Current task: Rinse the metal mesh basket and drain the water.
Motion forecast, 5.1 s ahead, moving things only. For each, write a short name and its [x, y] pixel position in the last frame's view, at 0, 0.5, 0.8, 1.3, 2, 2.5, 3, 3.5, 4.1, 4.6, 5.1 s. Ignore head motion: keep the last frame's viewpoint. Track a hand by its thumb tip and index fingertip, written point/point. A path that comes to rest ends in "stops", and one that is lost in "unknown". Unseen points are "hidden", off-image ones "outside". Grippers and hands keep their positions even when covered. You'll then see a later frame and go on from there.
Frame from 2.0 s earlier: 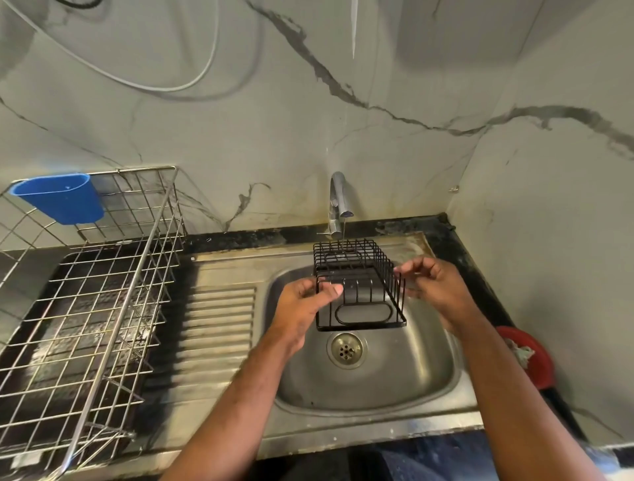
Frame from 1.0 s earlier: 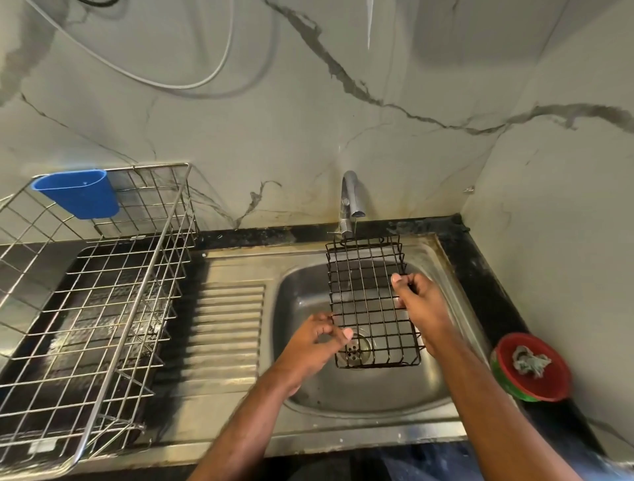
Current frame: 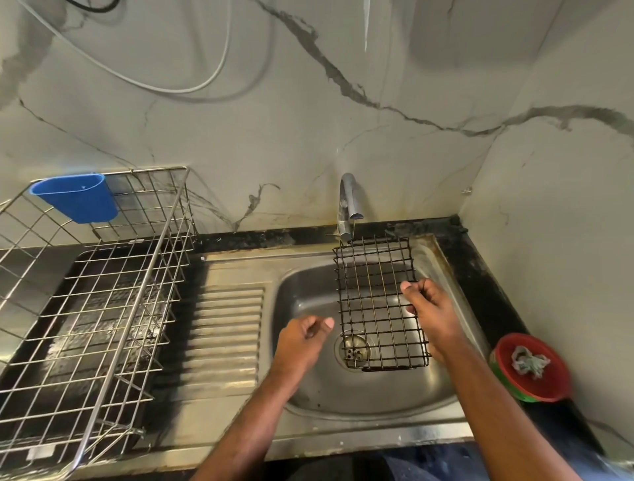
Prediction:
black wire mesh basket: [380, 303] [385, 309] [378, 315] [365, 307] [340, 311] [366, 305] [397, 303] [391, 293] [379, 289] [385, 280] [364, 264]
left hand: [334, 319]/[333, 329] [352, 322]/[350, 319] [346, 322]/[347, 318] [329, 306]/[332, 304] [307, 312]/[308, 312] [334, 307]/[334, 308] [359, 309]/[362, 304] [361, 312]/[345, 299] [314, 295]/[319, 301] [337, 283]/[347, 287] [344, 274]/[353, 269]
right hand: [403, 286]/[405, 299] [412, 286]/[414, 297] [404, 284]/[403, 296] [397, 277]/[391, 274] [367, 278]/[362, 272] [396, 272]/[389, 267] [463, 264]/[439, 285] [476, 262]/[447, 288] [409, 269]/[394, 269] [407, 268]/[385, 252] [418, 261]/[385, 252]

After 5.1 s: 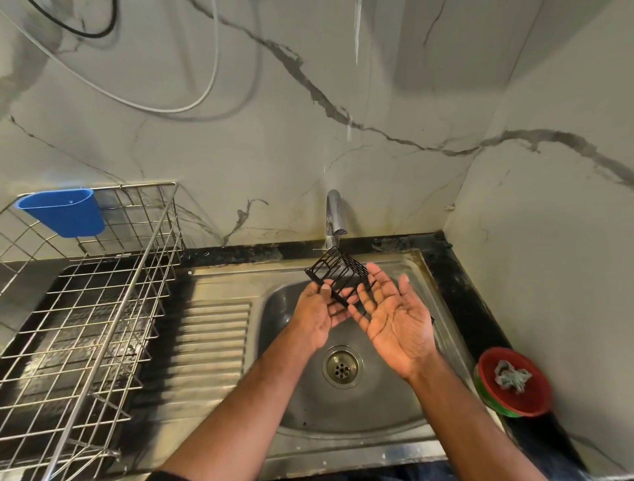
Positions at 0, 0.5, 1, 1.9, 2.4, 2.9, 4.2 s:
black wire mesh basket: [347, 279] [366, 321] [363, 322] [357, 320] [358, 311] [365, 288] [381, 293]
left hand: [328, 289]/[337, 284] [341, 271]/[351, 270] [332, 266]/[344, 267] [323, 265]/[336, 269] [324, 295]/[340, 291] [341, 338]/[346, 313] [328, 259]/[338, 274]
right hand: [398, 276]/[368, 267] [408, 271]/[388, 271] [383, 299]/[379, 309] [372, 281]/[368, 304] [378, 279]/[368, 290] [388, 288]/[376, 294] [372, 339]/[393, 318]

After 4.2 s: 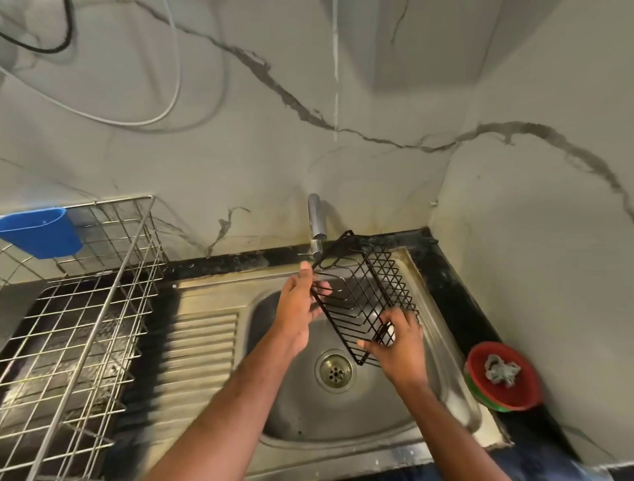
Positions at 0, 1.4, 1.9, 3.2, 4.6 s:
black wire mesh basket: [365, 296] [332, 301] [353, 287] [332, 285] [345, 317]
left hand: [309, 265]/[320, 279] [313, 292]/[315, 295] [304, 294]/[307, 294] [278, 326]/[279, 323] [325, 347]/[330, 350]
right hand: [359, 343]/[379, 320] [356, 305]/[359, 293] [344, 316]/[352, 298] [348, 295]/[338, 296] [388, 304]/[365, 301]

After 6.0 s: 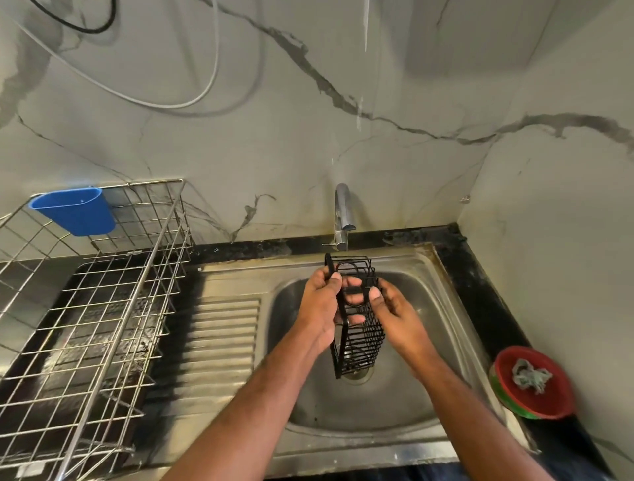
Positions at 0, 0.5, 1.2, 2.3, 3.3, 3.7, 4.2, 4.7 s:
black wire mesh basket: [357, 316] [349, 301] [338, 297] [352, 310] [393, 314] [388, 308] [363, 298] [351, 295]
left hand: [340, 273]/[347, 271] [333, 264]/[339, 260] [333, 273]/[337, 268] [347, 273]/[352, 269] [376, 255]/[381, 252] [373, 262]/[372, 257] [342, 260]/[347, 251] [339, 268]/[350, 267]
right hand: [371, 292]/[368, 280] [382, 273]/[378, 263] [377, 275]/[375, 261] [379, 275]/[378, 269] [401, 277]/[411, 268] [383, 295]/[387, 283] [379, 290]/[382, 278] [380, 279]/[382, 269]

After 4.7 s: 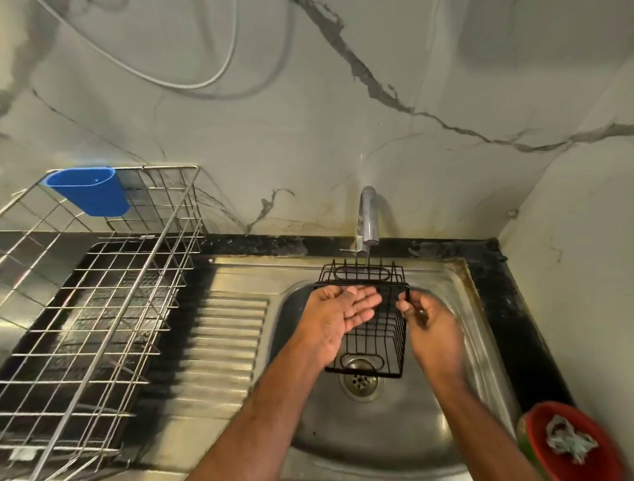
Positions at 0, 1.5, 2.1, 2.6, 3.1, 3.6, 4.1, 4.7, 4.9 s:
black wire mesh basket: [366, 317] [358, 329] [357, 333] [362, 329] [367, 329] [367, 329] [356, 341] [367, 341] [355, 333]
left hand: [356, 287]/[368, 286] [298, 308]/[302, 332] [302, 327]/[312, 344] [304, 305]/[313, 329] [314, 299]/[319, 329] [316, 297]/[320, 326] [315, 310]/[322, 328] [306, 344]/[318, 317] [294, 383]/[304, 340]
right hand: [402, 303]/[405, 291] [361, 263]/[352, 269] [378, 270]/[367, 267] [366, 249]/[368, 250] [351, 255]/[350, 257] [376, 239]/[367, 240] [403, 303]/[398, 326] [416, 325]/[435, 314] [407, 343]/[427, 328]

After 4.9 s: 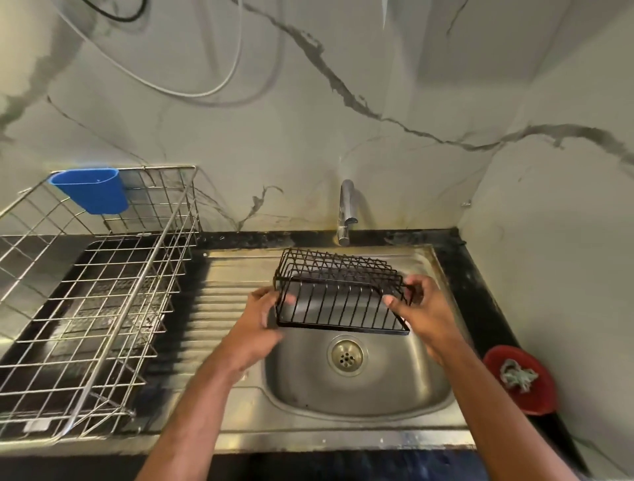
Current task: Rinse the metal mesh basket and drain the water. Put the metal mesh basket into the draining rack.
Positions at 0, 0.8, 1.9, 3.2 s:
black wire mesh basket: [342, 292] [286, 290] outside [92, 257]
left hand: [293, 334]/[300, 299] [238, 283]/[222, 290] outside [44, 263]/[54, 257]
right hand: [384, 298]/[399, 285] [333, 316]/[354, 314] [51, 240]/[64, 179] [111, 276]/[137, 238]

